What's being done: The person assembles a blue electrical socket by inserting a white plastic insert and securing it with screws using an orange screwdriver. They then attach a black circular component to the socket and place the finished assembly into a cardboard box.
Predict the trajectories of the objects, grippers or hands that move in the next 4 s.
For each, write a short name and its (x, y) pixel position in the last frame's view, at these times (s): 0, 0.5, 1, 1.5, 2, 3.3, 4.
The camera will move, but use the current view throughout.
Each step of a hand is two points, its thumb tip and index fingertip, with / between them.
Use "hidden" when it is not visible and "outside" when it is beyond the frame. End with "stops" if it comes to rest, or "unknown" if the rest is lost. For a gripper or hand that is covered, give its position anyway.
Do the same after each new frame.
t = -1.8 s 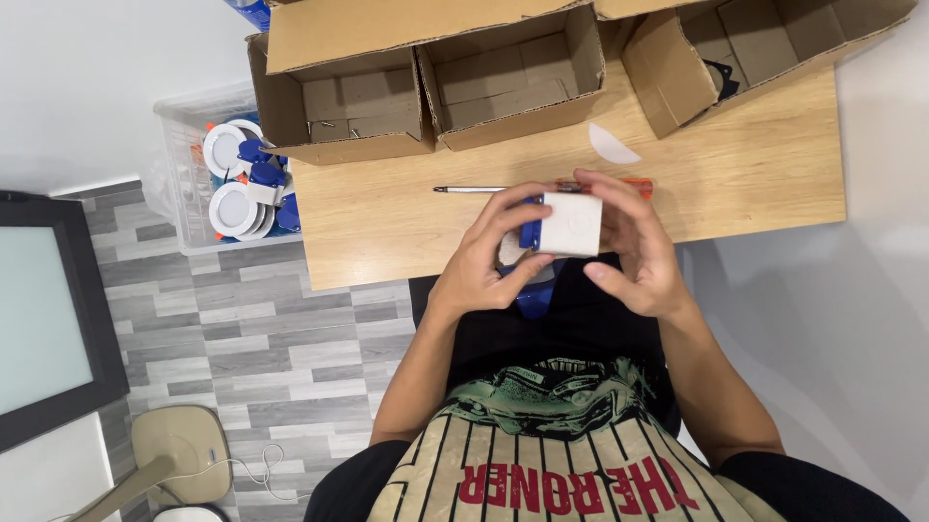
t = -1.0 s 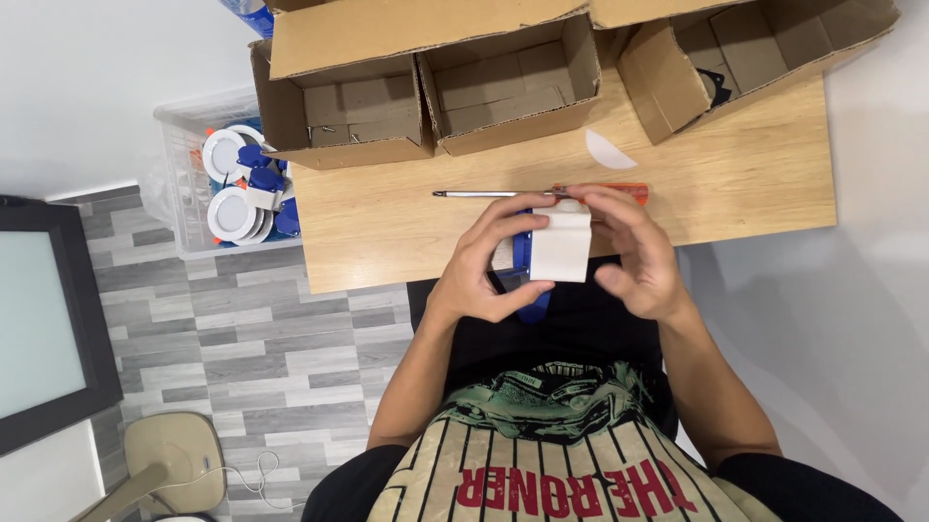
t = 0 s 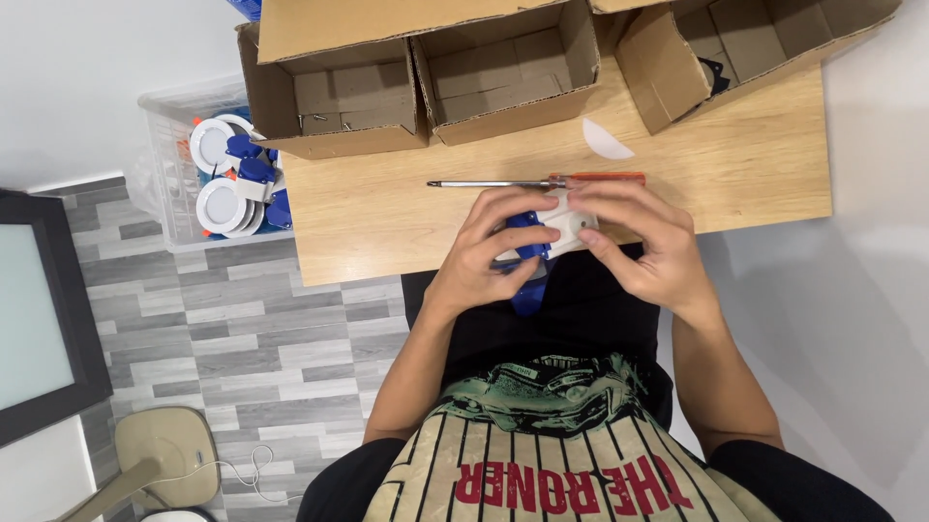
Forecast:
assembled white socket with blue lid: (553, 232) (552, 235) (568, 246) (546, 264) (534, 281) (231, 198) (259, 158)
left hand: (539, 247)/(562, 236) (553, 263)/(534, 213) (557, 297)/(544, 230) (549, 311)/(519, 219) (535, 306)/(515, 231) (203, 186)/(216, 188) (251, 142)/(248, 152)
right hand: (578, 229)/(575, 204) (589, 223)/(584, 201) (570, 283)/(612, 207) (551, 333)/(582, 243) (544, 323)/(558, 243) (543, 338)/(517, 339) (538, 345)/(517, 341)

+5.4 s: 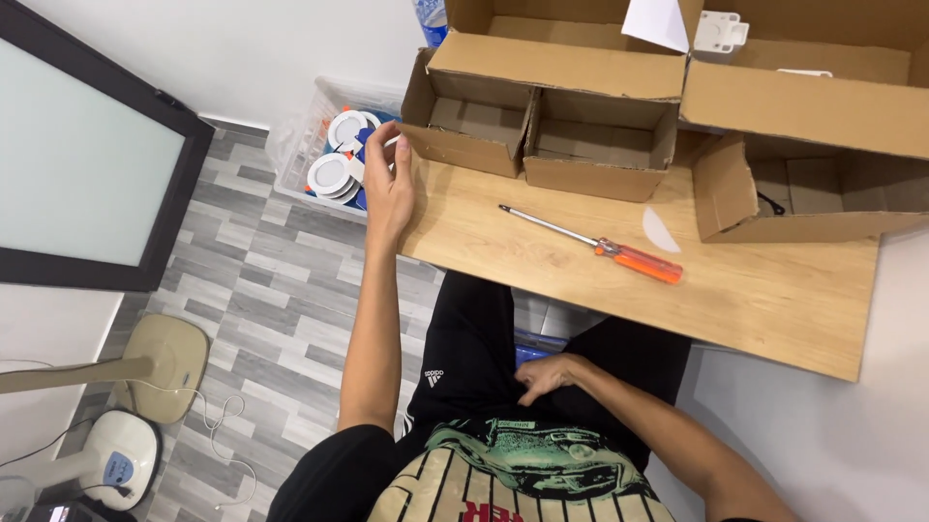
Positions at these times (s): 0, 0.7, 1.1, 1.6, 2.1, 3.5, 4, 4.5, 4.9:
blue socket front with black terminal block: hidden hidden hidden hidden hidden hidden (518, 237) (553, 274) (557, 277)
black rubber gasket: (771, 204) (771, 204) (771, 204) (771, 204) (771, 204) (771, 204) (763, 231) (756, 255) (751, 274)
left hand: (397, 137)/(392, 122) (390, 136)/(393, 120) (384, 137)/(392, 119) (369, 140)/(367, 113) outside unknown
right hand: (521, 405)/(533, 394) (513, 395)/(529, 383) (509, 394)/(527, 380) (510, 390)/(530, 376) (520, 374)/(533, 364) (794, 187)/(792, 178) (775, 212)/(778, 206) unknown

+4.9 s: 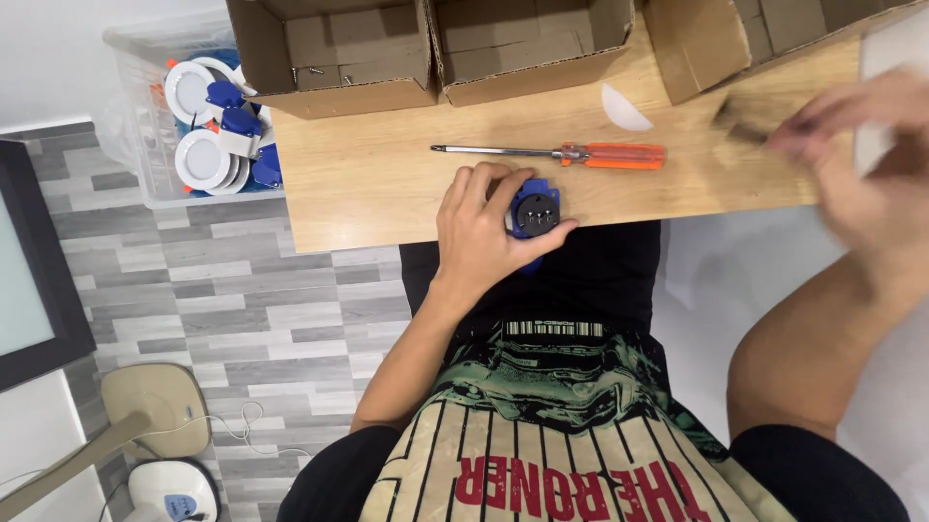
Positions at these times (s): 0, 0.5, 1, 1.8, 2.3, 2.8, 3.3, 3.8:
black rubber gasket: (752, 125) (586, 225) (551, 244) (539, 207) stops
left hand: (578, 224)/(528, 178) (544, 255)/(522, 212) (529, 242)/(535, 247) (525, 218)/(529, 215) (524, 216)/(526, 214) (526, 213)/(531, 212) (522, 217)/(528, 216) (518, 224)/(524, 227)
right hand: (777, 116)/(804, 135) (603, 231)/(610, 223) (564, 244)/(564, 248) (559, 215)/(556, 217) (559, 217)/(555, 218) (554, 210)/(553, 210) (555, 215)/(554, 215) (561, 218)/(554, 225)

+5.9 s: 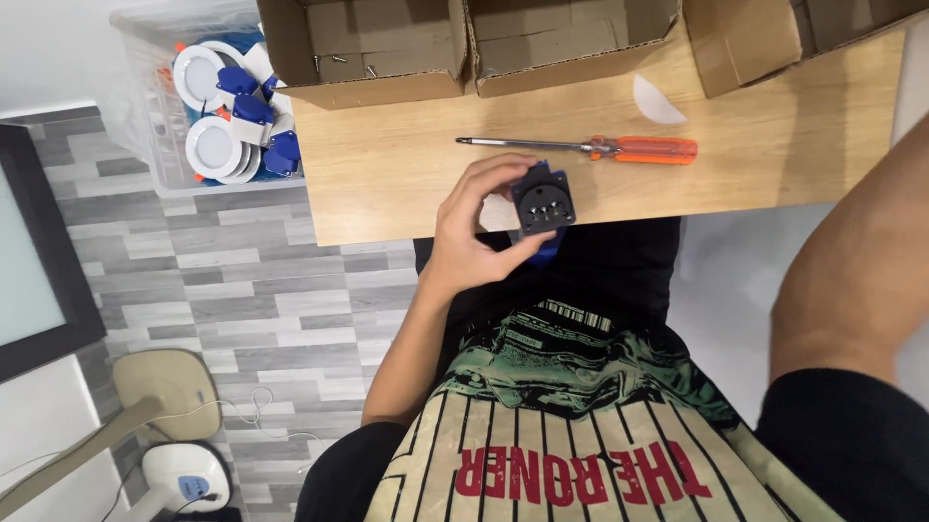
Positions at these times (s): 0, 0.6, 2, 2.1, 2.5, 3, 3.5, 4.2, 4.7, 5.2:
blue socket front with black terminal block: (541, 200) (510, 230) (546, 221) stops
black rubber gasket: (543, 204) (510, 234) hidden hidden hidden hidden hidden hidden hidden hidden
white plastic socket housing: hidden (629, 218) (556, 218) (556, 216) (556, 218) (551, 222) (551, 223) (542, 230) stops
small open cardboard box: (570, 29) (570, 29) (570, 29) (570, 29) (570, 29) (570, 29) (570, 29) (564, 51) (567, 63) (570, 56)
small white plastic insert: (600, 57) (600, 57) (600, 57) (600, 57) (600, 57) (600, 57) (600, 57) hidden hidden (576, 78)
left hand: (558, 232)/(527, 165) (521, 261)/(487, 202) (559, 247)/(550, 219) (559, 244)/(555, 221) (555, 247)/(563, 223) (573, 252)/(558, 230) (573, 248)/(556, 227) (499, 142)/(522, 142) (499, 161)/(519, 172) (500, 152)/(520, 145)

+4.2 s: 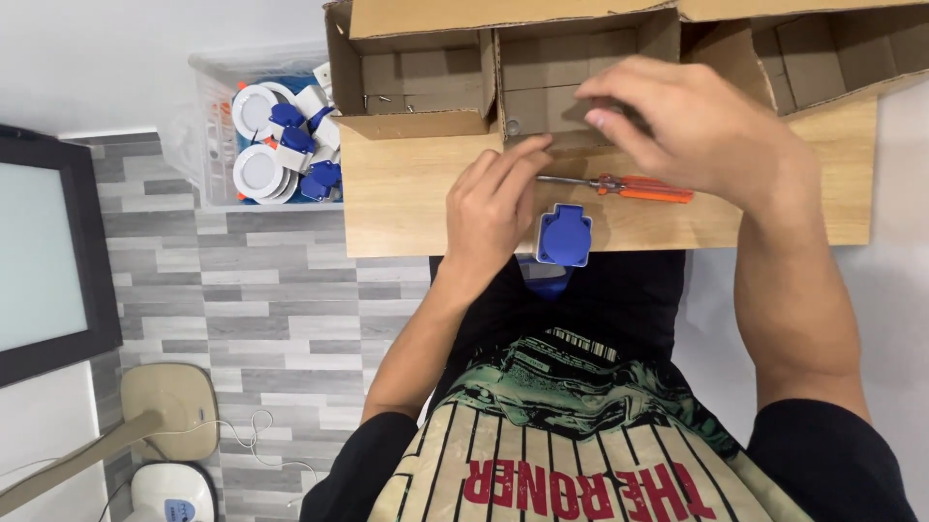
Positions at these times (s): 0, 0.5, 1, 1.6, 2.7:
blue socket front with black terminal block: (565, 235) (565, 235) (565, 235) (563, 234) (545, 215)
white plastic socket housing: (559, 241) (559, 241) (559, 241) (560, 239) (543, 215)
small white plastic insert: hidden hidden (594, 105) (632, 210) (604, 225)
left hand: (525, 160)/(545, 160) (523, 176)/(541, 186) (525, 169)/(543, 162) (593, 260)/(564, 207) (547, 242)/(545, 205)
right hand: (594, 116)/(582, 91) (629, 114)/(614, 125) (594, 117)/(577, 109) (630, 227)/(639, 204) (603, 235)/(609, 211)

